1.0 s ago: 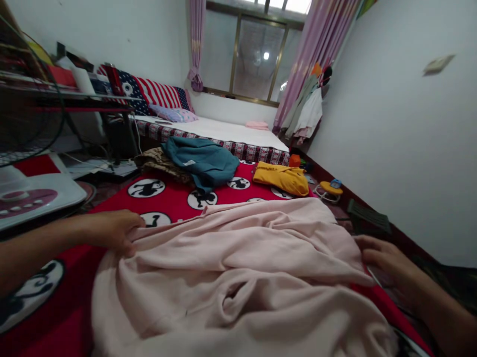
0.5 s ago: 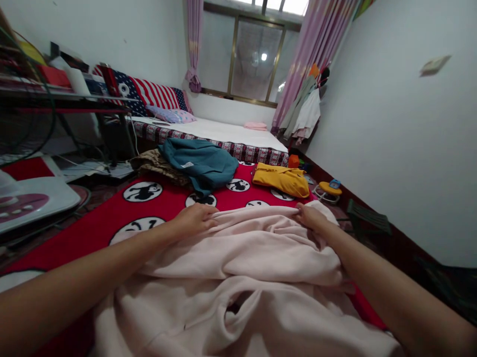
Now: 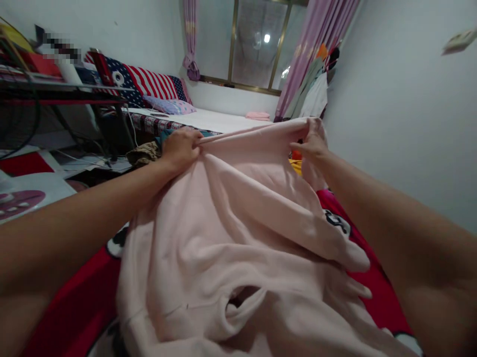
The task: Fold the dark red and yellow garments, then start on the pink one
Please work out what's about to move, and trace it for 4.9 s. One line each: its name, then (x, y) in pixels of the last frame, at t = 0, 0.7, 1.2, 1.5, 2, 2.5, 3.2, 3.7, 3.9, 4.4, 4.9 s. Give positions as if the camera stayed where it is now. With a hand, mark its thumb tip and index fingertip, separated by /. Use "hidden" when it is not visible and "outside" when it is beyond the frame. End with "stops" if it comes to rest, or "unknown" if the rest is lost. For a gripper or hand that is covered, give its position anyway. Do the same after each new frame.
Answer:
pale pink sweatshirt: (238, 243) (242, 253) (242, 253) (246, 253) (245, 247) (243, 233) (249, 240) (254, 192) (247, 204) (246, 196) (248, 243)
left hand: (202, 148)/(200, 138) (203, 178)/(204, 169) (196, 183)/(197, 167) (196, 182)/(196, 168) (222, 182)/(220, 175) (210, 169)/(209, 148) (169, 304)/(196, 289) (188, 171)/(186, 173) (188, 182)/(184, 182) (170, 181)/(169, 181) (139, 265)/(128, 269)
right hand: (294, 141)/(308, 127) (312, 213)/(311, 213) (299, 207)/(304, 193) (301, 196)/(317, 187) (288, 197)/(285, 190) (293, 181)/(298, 165) outside/(362, 351) (342, 151)/(323, 156) (306, 193)/(298, 197) (344, 233)/(327, 226) (361, 307)/(347, 289)

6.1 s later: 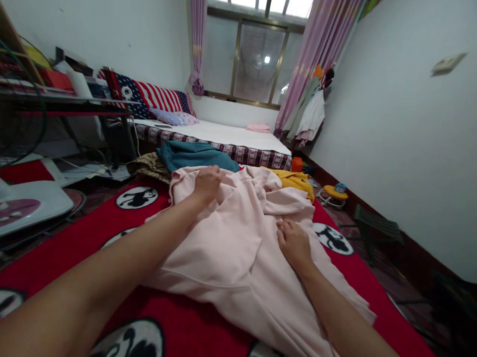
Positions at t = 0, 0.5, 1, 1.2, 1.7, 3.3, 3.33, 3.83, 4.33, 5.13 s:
pale pink sweatshirt: (246, 248) (241, 247) (231, 247) (231, 242) (242, 246) (245, 250) (245, 250) (241, 239) (240, 262) (241, 241)
left hand: (217, 180)/(221, 179) (233, 217)/(242, 222) (223, 192)/(228, 189) (228, 193)/(232, 192) (238, 217)/(238, 219) (237, 214)/(236, 202) stops
right hand: (280, 231)/(278, 224) (277, 216)/(278, 212) (264, 242)/(251, 234) (260, 333)/(248, 332) (275, 198)/(271, 191) (300, 183)/(301, 182) (296, 185)/(299, 182) (212, 328)/(202, 284) (268, 204)/(270, 204) (259, 321)/(240, 288)

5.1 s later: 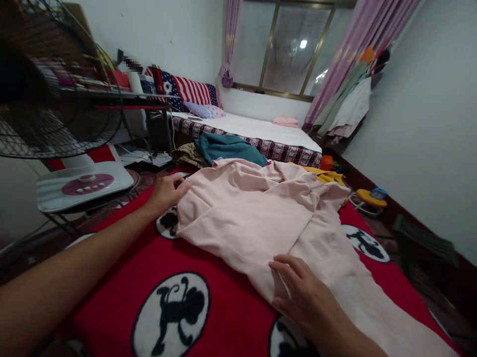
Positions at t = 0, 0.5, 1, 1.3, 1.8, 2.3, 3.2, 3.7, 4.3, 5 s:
pale pink sweatshirt: (272, 228) (278, 234) (274, 240) (275, 240) (277, 244) (274, 244) (277, 244) (274, 249) (265, 242) (266, 239)
left hand: (192, 187)/(187, 190) (192, 213)/(180, 198) unknown
right hand: (285, 297)/(270, 267) (309, 319)/(297, 299) (345, 350)/(331, 347) (356, 343)/(351, 337) (342, 330)/(341, 322) (337, 327)/(339, 321) (330, 320)/(336, 319) (331, 244)/(330, 245) (299, 221)/(296, 221) (299, 222)/(295, 222)

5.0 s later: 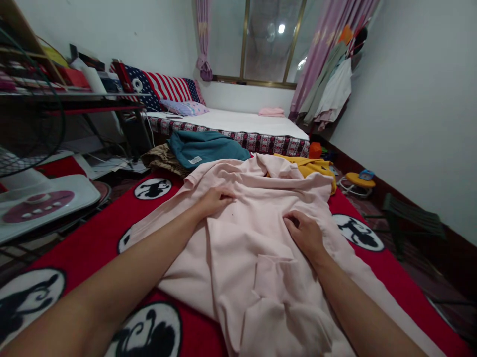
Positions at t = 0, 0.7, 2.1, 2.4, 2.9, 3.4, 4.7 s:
pale pink sweatshirt: (253, 243) (249, 246) (250, 245) (248, 238) (245, 235) (247, 246) (248, 211)
left hand: (235, 198)/(239, 197) (229, 227)/(241, 196) (234, 222)/(242, 201) (235, 198)/(237, 190) (237, 205)/(238, 188) (237, 206)/(238, 193) (203, 164)/(195, 166)
right hand: (287, 220)/(284, 219) (232, 223)/(231, 216) (404, 231)/(406, 217) (293, 193)/(293, 180) (267, 177)/(271, 168) (280, 228)/(274, 212) (353, 222)/(354, 223)

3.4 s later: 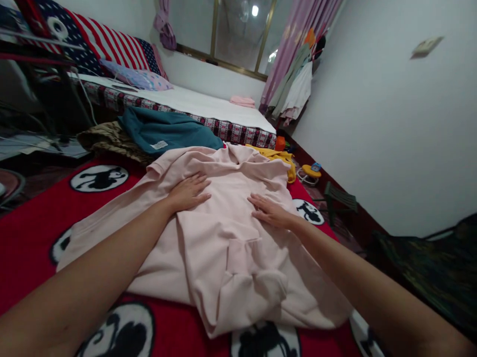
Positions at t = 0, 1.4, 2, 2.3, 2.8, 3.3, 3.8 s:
pale pink sweatshirt: (220, 233) (222, 199) (221, 199) (218, 202) (217, 211) (219, 207) (221, 206)
left hand: (209, 195)/(211, 182) (171, 150)/(161, 152) (141, 215)/(134, 198) unknown
right hand: (251, 213)/(246, 199) (307, 204)/(307, 204) (308, 226)/(305, 218) (315, 227)/(312, 224) (308, 229)/(303, 224) (224, 260)/(212, 242) (304, 218)/(304, 218)

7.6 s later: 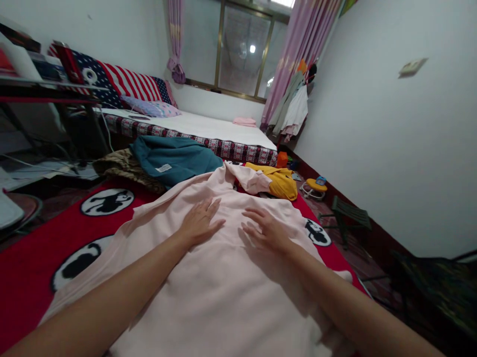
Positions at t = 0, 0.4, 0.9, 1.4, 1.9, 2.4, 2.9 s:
pale pink sweatshirt: (224, 268) (219, 264) (223, 256) (229, 248) (227, 249) (230, 253) (225, 258)
left hand: (222, 219)/(218, 200) (213, 210)/(214, 202) (211, 203)/(217, 195) (217, 168)/(218, 166) (225, 166)/(220, 168) (216, 214)/(218, 218) (171, 199)/(174, 196)
right hand: (247, 229)/(242, 218) (259, 208)/(257, 206) (247, 209)/(245, 202) (249, 206)/(247, 201) (255, 201)/(262, 195) unknown

